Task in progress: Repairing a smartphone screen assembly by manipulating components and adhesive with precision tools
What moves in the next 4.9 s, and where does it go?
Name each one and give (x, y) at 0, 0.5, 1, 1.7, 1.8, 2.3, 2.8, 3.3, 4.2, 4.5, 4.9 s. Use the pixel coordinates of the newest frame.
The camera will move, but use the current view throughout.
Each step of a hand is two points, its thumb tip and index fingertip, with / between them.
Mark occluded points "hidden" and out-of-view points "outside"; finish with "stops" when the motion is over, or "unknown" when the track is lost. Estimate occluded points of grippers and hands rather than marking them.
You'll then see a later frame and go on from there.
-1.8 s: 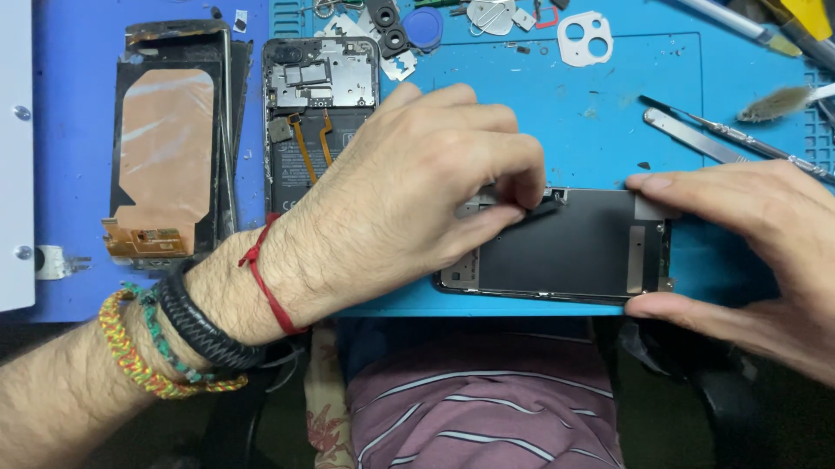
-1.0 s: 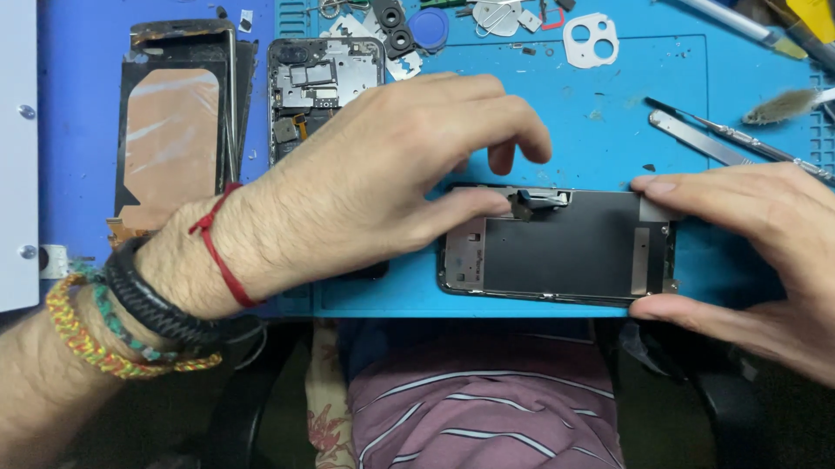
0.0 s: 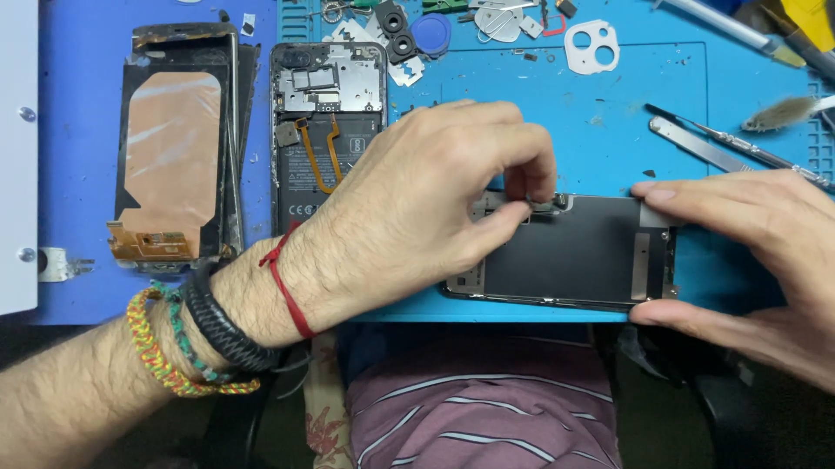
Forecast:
left hand: (513, 205)/(534, 200) (520, 168)/(482, 215) (533, 165)/(483, 216) (540, 210)/(536, 202) (537, 214)/(535, 206) (525, 204)/(519, 209) (530, 199)/(527, 208) (524, 197)/(521, 214) (538, 196)/(514, 198) (535, 158)/(503, 193) (526, 201)/(521, 194)
right hand: (636, 324)/(656, 189) (638, 325)/(658, 188) (637, 325)/(657, 190) (636, 321)/(660, 191) (636, 321)/(660, 192) (636, 316)/(652, 185) (655, 315)/(651, 182) (660, 316)/(666, 204) (664, 324)/(669, 211) (675, 320)/(676, 208) (678, 307)/(670, 212)

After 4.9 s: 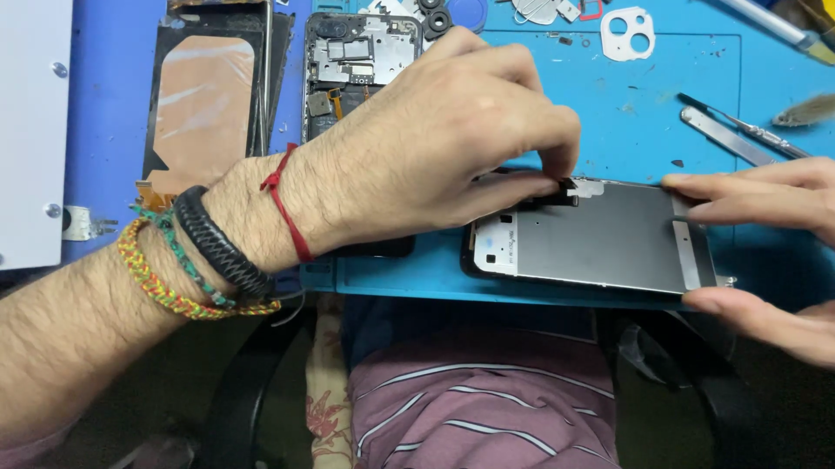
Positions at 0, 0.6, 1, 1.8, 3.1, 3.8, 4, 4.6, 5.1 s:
thin metal display backplate with black film: (595, 234) (601, 237) (598, 236) (592, 237) (597, 232) (598, 233) (600, 234) (603, 236) (611, 250)
left hand: (556, 182)/(553, 174) (555, 203)/(580, 189) (558, 181)/(552, 176) (555, 162)/(532, 179) (502, 137)/(509, 187) (528, 151)/(514, 184) (505, 116)/(521, 167) (525, 126)/(514, 179) (601, 141)/(645, 168)
right hand: (696, 300)/(693, 205) (700, 298)/(691, 212) (693, 301)/(693, 208) (684, 313)/(690, 228) (682, 304)/(702, 259) (683, 308)/(706, 259) (682, 318)/(700, 261) (687, 314)/(710, 272) (686, 322)/(713, 282)

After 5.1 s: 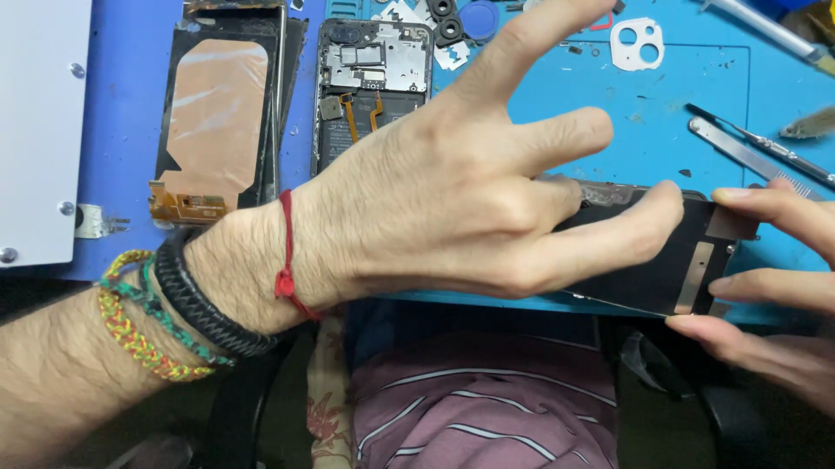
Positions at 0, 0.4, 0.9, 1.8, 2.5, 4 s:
thin metal display backplate with black film: (613, 258) (605, 243) (606, 240) (605, 240) (611, 235) (628, 232)
left hand: (605, 152)/(648, 179) (571, 197)/(672, 222) (501, 204)/(556, 257) (576, 111)/(557, 157) (534, 154)/(523, 192) (463, 283)/(455, 181)
right hand: (687, 331)/(714, 291) (685, 325)/(713, 292) (687, 319)/(714, 283) (673, 314)/(709, 284) (673, 312)/(711, 285) (714, 315)/(750, 266)

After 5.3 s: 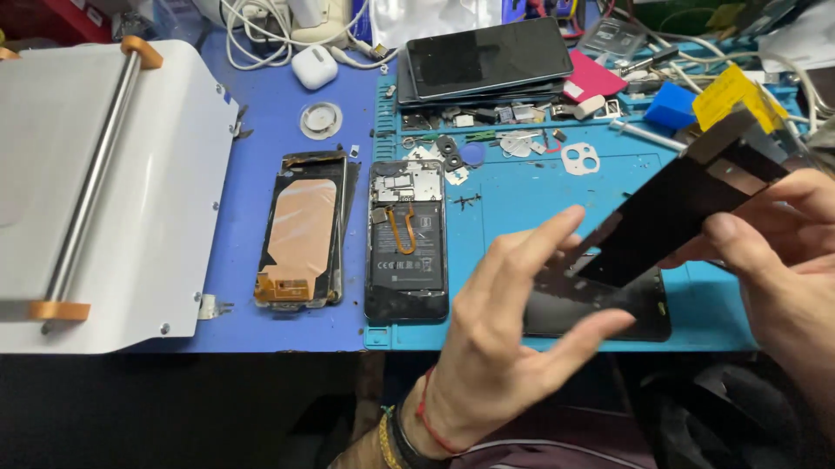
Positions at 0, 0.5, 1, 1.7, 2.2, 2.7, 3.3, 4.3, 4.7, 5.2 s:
thin metal display backplate with black film: (672, 206) (669, 205) (615, 230) (633, 240) (632, 249) (602, 306) (649, 253) (276, 219) (296, 219) (301, 230)
left hand: (621, 315)/(577, 222) (564, 276)/(555, 292) (564, 281)/(544, 309) (609, 292)/(594, 310) (613, 267)/(575, 186) (586, 233)/(555, 274) (611, 285)/(569, 307) (312, 245)/(216, 164) (342, 232)/(244, 170) (499, 283)/(467, 259)
right hand: (711, 216)/(736, 199) (723, 200)/(745, 188) (683, 195)/(681, 172) (688, 202)/(688, 178) (686, 212)/(680, 190) (652, 270)/(644, 242) (702, 228)/(702, 212) (648, 262)/(625, 239) (693, 272)/(672, 262) (731, 303)/(713, 308)

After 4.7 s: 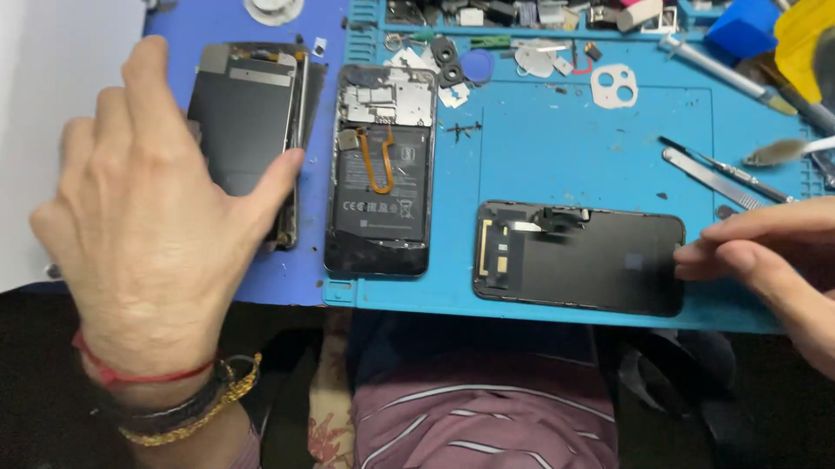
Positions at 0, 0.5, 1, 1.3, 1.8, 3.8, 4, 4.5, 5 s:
thin metal display backplate with black film: (244, 137) (253, 154) stops
black smartphone screen assembly: (578, 258) (578, 258) (579, 247) (570, 247) (560, 242) (624, 263) (630, 270) (621, 289) (686, 242)
left hand: (305, 161)/(155, 56) (505, 249)/(468, 214) (524, 297)/(477, 250) (499, 289)/(487, 272) (508, 294)/(499, 283) (589, 334)/(675, 179) (590, 295)/(682, 211) (642, 300)/(619, 170) (674, 236)/(662, 135)
right hand: (729, 246)/(704, 231) (736, 273)/(713, 275) (571, 243)/(568, 193) (573, 227)/(565, 200) (696, 269)/(671, 204) unknown

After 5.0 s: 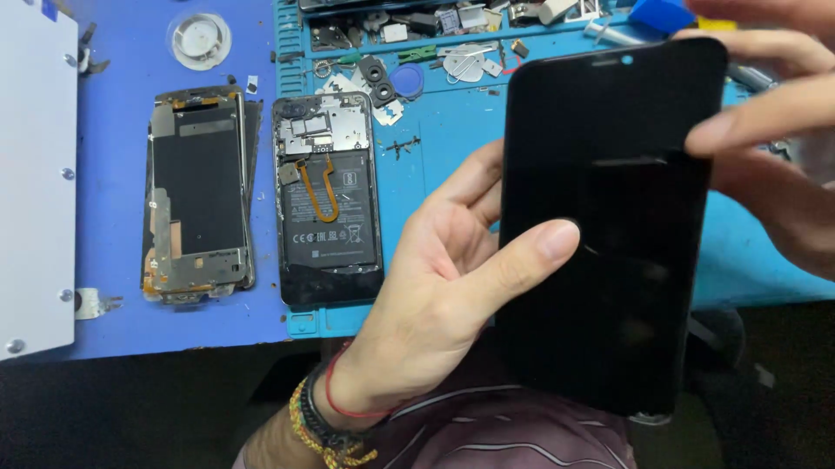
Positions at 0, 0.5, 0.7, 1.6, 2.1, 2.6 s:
black smartphone screen assembly: (604, 228) (540, 136) (536, 126) (495, 166) (447, 252) (295, 274)
left hand: (562, 232)/(557, 129) (542, 129)/(482, 79) (540, 121)/(476, 61) (540, 214)/(588, 139) (341, 288)/(509, 194) (196, 289)/(386, 198)
right hand: (698, 158)/(715, 123) (681, 215)/(652, 198) (664, 203)/(640, 195) (644, 246)/(632, 239) (619, 287)/(594, 252) (753, 174)/(727, 173)

